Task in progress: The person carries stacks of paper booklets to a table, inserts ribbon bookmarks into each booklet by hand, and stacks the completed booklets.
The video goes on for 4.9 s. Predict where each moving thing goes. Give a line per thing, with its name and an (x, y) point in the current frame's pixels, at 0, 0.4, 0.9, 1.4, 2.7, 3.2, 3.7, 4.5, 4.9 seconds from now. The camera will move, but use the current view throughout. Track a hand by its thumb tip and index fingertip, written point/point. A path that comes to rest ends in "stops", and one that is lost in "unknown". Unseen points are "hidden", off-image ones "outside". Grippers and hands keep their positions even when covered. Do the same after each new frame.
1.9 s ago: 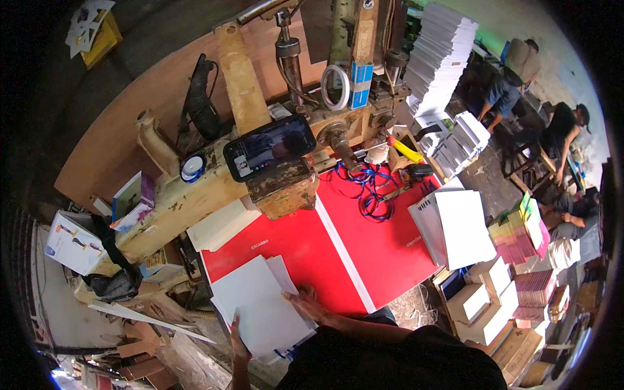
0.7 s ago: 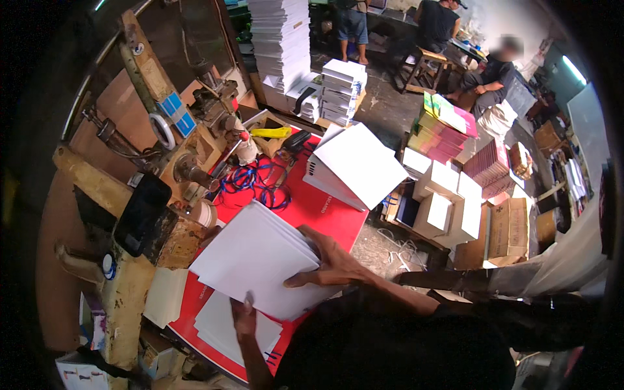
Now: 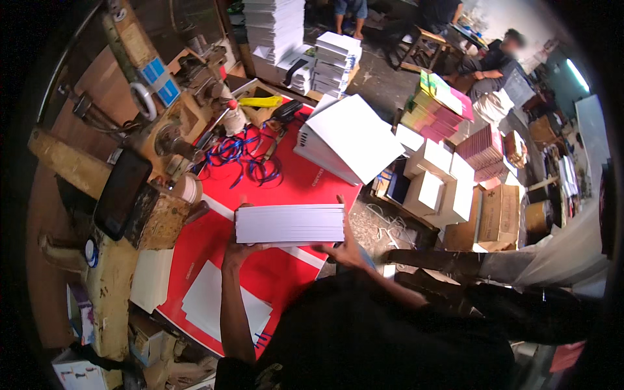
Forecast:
thick stack of white booklets: (290, 225) (280, 209) (279, 238) (273, 245) (305, 225) (306, 240) (312, 219) (321, 213) (321, 213)
stack of white booklets with blue ribbons: (222, 307) (222, 307) (222, 307) (222, 307) (222, 307) (222, 307) (222, 307) (201, 307) (222, 294)
left hand: (266, 249)/(249, 212) (261, 241)/(242, 211) (264, 246)/(247, 233) (255, 258)/(235, 244) unknown
right hand: (319, 245)/(344, 195) (314, 234)/(331, 194) (319, 240)/(328, 205) (317, 243)/(322, 203) (327, 232)/(343, 212) (331, 240)/(326, 234) (326, 225)/(344, 202) (231, 320)/(190, 292) (255, 283)/(230, 257)

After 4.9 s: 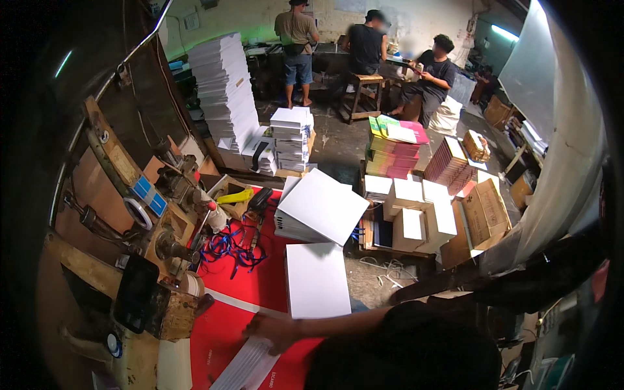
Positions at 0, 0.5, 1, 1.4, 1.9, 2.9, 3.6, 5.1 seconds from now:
stack of white booklets with blue ribbons: (244, 367) (244, 367) (250, 369) (249, 371) (252, 372) (257, 363) (323, 279) (330, 271)
right hand: (272, 352)/(243, 333) (274, 354)/(255, 335) (274, 352)/(258, 334) (282, 356)/(264, 335) (264, 374)/(237, 360) (336, 234)/(334, 217) (365, 269)/(353, 269) (319, 248)/(316, 234)

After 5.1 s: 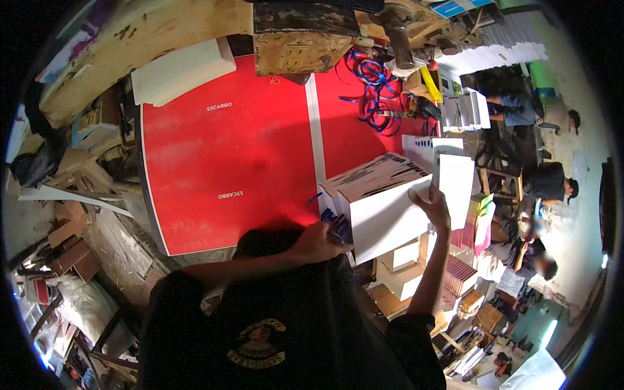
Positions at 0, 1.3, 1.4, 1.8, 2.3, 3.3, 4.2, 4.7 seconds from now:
stack of white booklets with blue ribbons: (388, 213) (342, 264) (313, 234) (229, 183) (221, 185) (230, 174) (239, 179) (235, 179)
single white booklet: hidden hidden hidden hidden hidden (377, 210) (368, 222) (237, 174)
left hand: (352, 247)/(338, 233) (298, 268)/(310, 226) (264, 244)/(270, 203) (199, 199)/(187, 162) (189, 207)/(167, 170) (187, 180)/(191, 188) (198, 189)/(204, 190) (200, 189)/(207, 188)
right hand: (409, 195)/(415, 183) (374, 282)/(412, 245) (348, 250)/(378, 208) (271, 194)/(285, 158) (268, 198)/(288, 158) (378, 194)/(382, 146) (403, 190)/(417, 179) (265, 139)/(278, 135)

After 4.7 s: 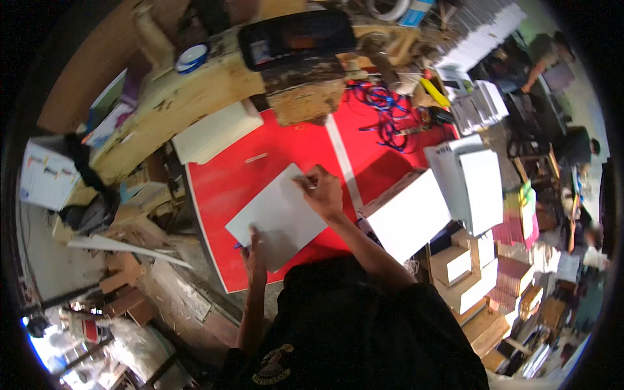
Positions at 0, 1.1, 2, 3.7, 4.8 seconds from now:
thick stack of white booklets: (408, 214) (410, 243) (400, 193) (475, 185) (475, 185)
stack of white booklets with blue ribbons: (277, 220) (277, 219) (299, 209) (326, 223) (329, 236)
left hand: (246, 233)/(253, 232) (246, 232)/(248, 229) (268, 202)/(261, 197) unknown
right hand: (294, 180)/(305, 174) (420, 255)/(417, 216) (403, 212)/(424, 179) (356, 235)/(339, 227) (357, 176)/(344, 190)

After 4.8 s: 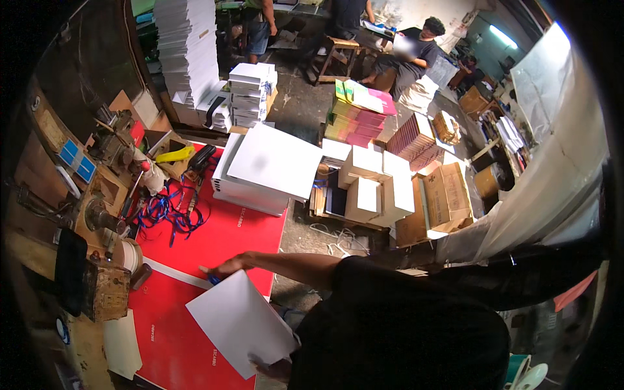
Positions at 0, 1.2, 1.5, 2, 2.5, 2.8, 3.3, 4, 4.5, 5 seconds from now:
stack of white booklets with blue ribbons: (242, 322) (253, 342) (306, 244) (396, 180) (382, 138) (345, 127) (346, 144) (338, 154) (341, 140) (341, 140)
right hand: (204, 272)/(215, 284) (286, 329)/(277, 308) (387, 246)/(351, 199) (417, 225)/(409, 222) (404, 162)/(396, 166) (367, 131)/(362, 137) (372, 145)/(357, 149) (355, 152)/(347, 154) (346, 138)/(350, 138) (391, 216)/(391, 219)

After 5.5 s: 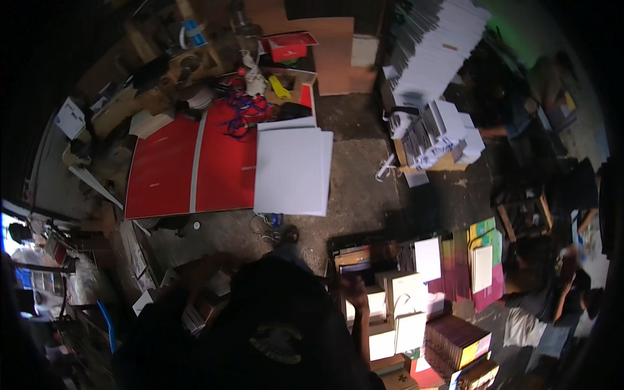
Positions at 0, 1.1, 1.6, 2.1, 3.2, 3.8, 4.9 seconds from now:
thick stack of white booklets: (292, 172) (238, 179) (224, 183) (248, 129) (298, 225) (392, 235) (455, 126)
left hand: (240, 270)/(245, 268) (202, 169)/(212, 153) (192, 168)/(201, 161) (190, 154)/(187, 149) (275, 214)/(275, 202) (393, 225)/(389, 219) (467, 111)/(468, 111)
right hand: (343, 273)/(341, 267) (235, 194)/(247, 187) (214, 183)/(225, 155) (194, 145)/(204, 142) (296, 241)/(297, 234) (368, 311)/(406, 296) (462, 149)/(479, 156)

